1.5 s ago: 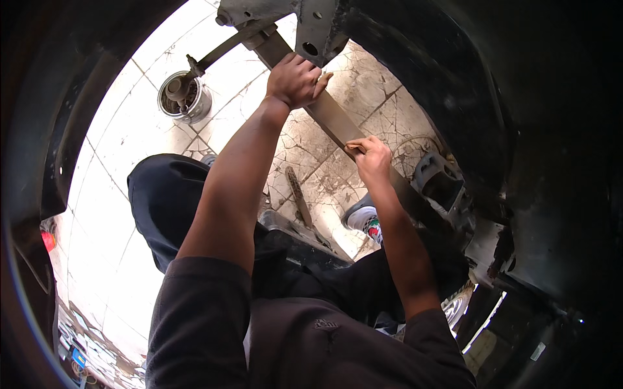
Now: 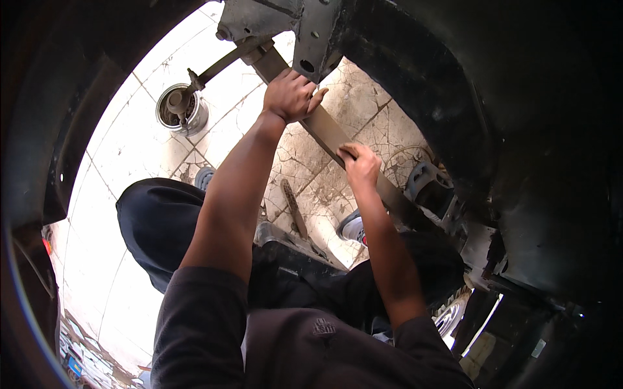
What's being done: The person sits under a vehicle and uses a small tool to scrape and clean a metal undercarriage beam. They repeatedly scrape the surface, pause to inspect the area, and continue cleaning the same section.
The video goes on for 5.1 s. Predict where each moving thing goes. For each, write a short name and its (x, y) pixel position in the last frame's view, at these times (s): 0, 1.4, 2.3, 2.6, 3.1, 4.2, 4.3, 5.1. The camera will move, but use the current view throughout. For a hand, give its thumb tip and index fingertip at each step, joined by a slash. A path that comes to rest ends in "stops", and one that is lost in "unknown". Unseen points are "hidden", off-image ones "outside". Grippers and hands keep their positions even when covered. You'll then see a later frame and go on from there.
folded brown sandpaper: (347, 154) (351, 157) (349, 156) (345, 155) (350, 153) (348, 154) (356, 146) (359, 138)
left hand: (325, 92)/(307, 96) (324, 92)/(307, 94) (330, 92)/(305, 87) (328, 88)/(304, 82) (329, 91)/(307, 81) (327, 90)/(301, 89) stops
right hand: (340, 151)/(344, 147) (344, 155)/(349, 152) (344, 151)/(350, 149) (340, 153)/(345, 151) (342, 150)/(345, 149) (342, 151)/(348, 149) (346, 147)/(352, 145) (348, 140)/(354, 139)

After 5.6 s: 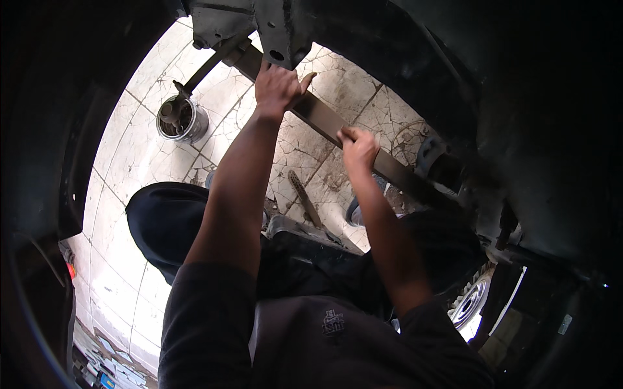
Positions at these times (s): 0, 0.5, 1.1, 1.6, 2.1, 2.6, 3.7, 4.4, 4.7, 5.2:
folded brown sandpaper: (347, 135) (345, 135) (351, 120) (344, 134) (347, 130) (351, 117) (343, 135) (353, 134) (353, 129) (349, 123)

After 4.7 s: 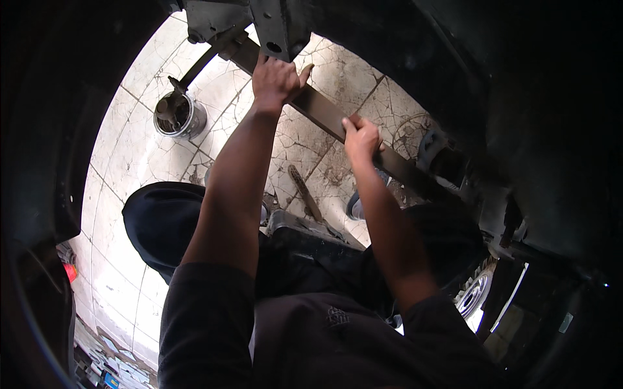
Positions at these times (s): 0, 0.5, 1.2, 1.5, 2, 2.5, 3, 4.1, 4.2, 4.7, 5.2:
folded brown sandpaper: (353, 122) (350, 116) (342, 125) (348, 111) (339, 125) (347, 109) (348, 103) (343, 103) (336, 117) (304, 159) (314, 168)
left hand: (313, 66)/(288, 73) (312, 64)/(288, 71) (309, 65)/(286, 71) (314, 64)/(289, 70) (308, 65)/(286, 73) (311, 64)/(289, 69) (312, 65)/(289, 71) (312, 65)/(289, 70) (311, 64)/(288, 72) (312, 67)/(287, 74) (298, 70)/(288, 72)
right hand: (344, 120)/(350, 123) (340, 114)/(348, 117) (333, 122)/(342, 124) (340, 112)/(348, 115) (332, 121)/(341, 125) (335, 112)/(343, 114) (339, 111)/(347, 114) (332, 107)/(341, 110) (329, 115)/(338, 117) (304, 157)/(308, 154) (298, 169)/(301, 169)

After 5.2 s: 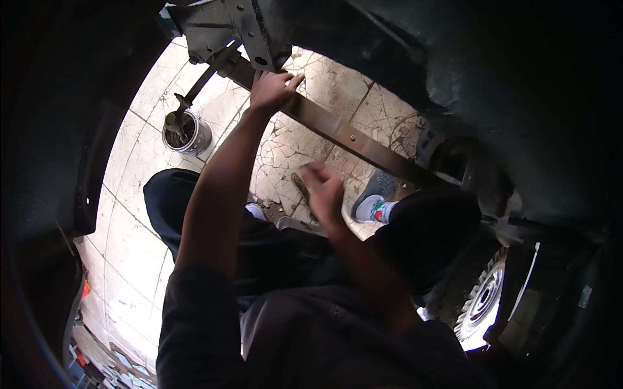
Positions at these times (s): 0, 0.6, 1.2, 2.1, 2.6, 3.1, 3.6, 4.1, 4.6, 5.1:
folded brown sandpaper: (313, 171) (312, 204) (336, 164) (343, 169) (334, 175) (346, 170) (343, 183) (344, 188) (336, 192) (329, 186)
left hand: (293, 83)/(285, 86) (299, 199)/(304, 189) (327, 183)/(326, 163) (333, 184)/(328, 149) (329, 193)/(326, 166) (330, 192)/(328, 172) (330, 199)/(330, 187) (334, 205)/(333, 194) (329, 202)/(330, 192) (329, 199)/(330, 190)
right hand: (299, 173)/(302, 173) (319, 200)/(323, 197) (347, 161)/(351, 156) (362, 160)/(362, 150) (338, 192)/(340, 151) (341, 186)/(340, 156) (336, 197)/(336, 173) (340, 203)/(339, 182) (334, 206)/(333, 183) (332, 196)/(326, 181)

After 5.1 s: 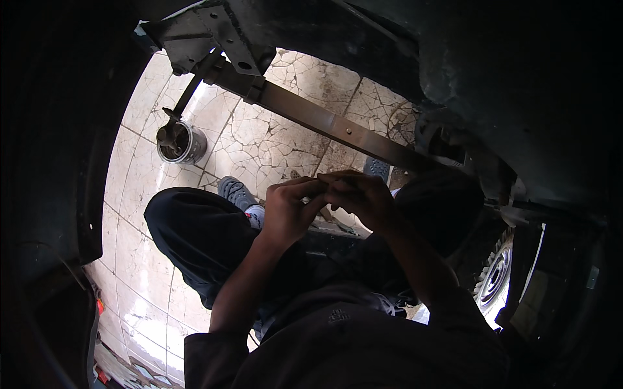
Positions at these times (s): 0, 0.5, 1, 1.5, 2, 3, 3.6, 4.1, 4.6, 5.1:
folded brown sandpaper: (326, 184) (329, 194) (344, 190) (338, 210) (335, 178) (325, 182) (334, 191) (334, 195) (346, 179) (348, 130)
left hand: (327, 197)/(328, 188) (334, 199)/(336, 190) (333, 198)/(333, 192) (340, 197)/(347, 209) (330, 198)/(328, 189) (319, 187)/(323, 177) (334, 199)/(337, 182) (329, 198)/(329, 189) (331, 190)/(327, 176) (314, 180)/(307, 169)
right hand: (330, 194)/(323, 179) (340, 191)/(337, 185) (338, 200)/(339, 186) (338, 206)/(341, 188) (332, 198)/(339, 160) (335, 193)/(332, 178) (349, 188)/(345, 179) (332, 206)/(342, 191) (347, 182)/(351, 180) (343, 124)/(344, 121)

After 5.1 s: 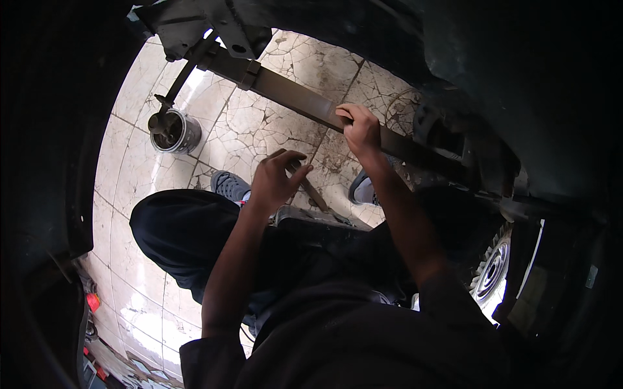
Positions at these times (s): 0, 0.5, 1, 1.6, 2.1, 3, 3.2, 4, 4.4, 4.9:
folded brown sandpaper: (346, 118) (337, 110) (334, 119) (341, 104) (341, 114) (336, 114) (339, 102) (341, 100) (341, 100) (335, 116)
left hand: (309, 168)/(302, 157) (303, 158)/(299, 130) (300, 163)/(298, 151) (308, 162)/(309, 151) (314, 153)/(314, 144) (312, 162)/(317, 148) (303, 167)/(315, 150) (296, 174)/(305, 155) (308, 174)/(316, 152) (294, 158)/(276, 120)
right hand: (340, 112)/(341, 109) (334, 102)/(335, 101) (333, 111)/(332, 112) (341, 103)/(337, 103) (338, 112)/(338, 111) (330, 112)/(335, 113) (332, 104)/(337, 105) (335, 102)/(340, 98) (333, 103)/(339, 98) (328, 118)/(334, 113)

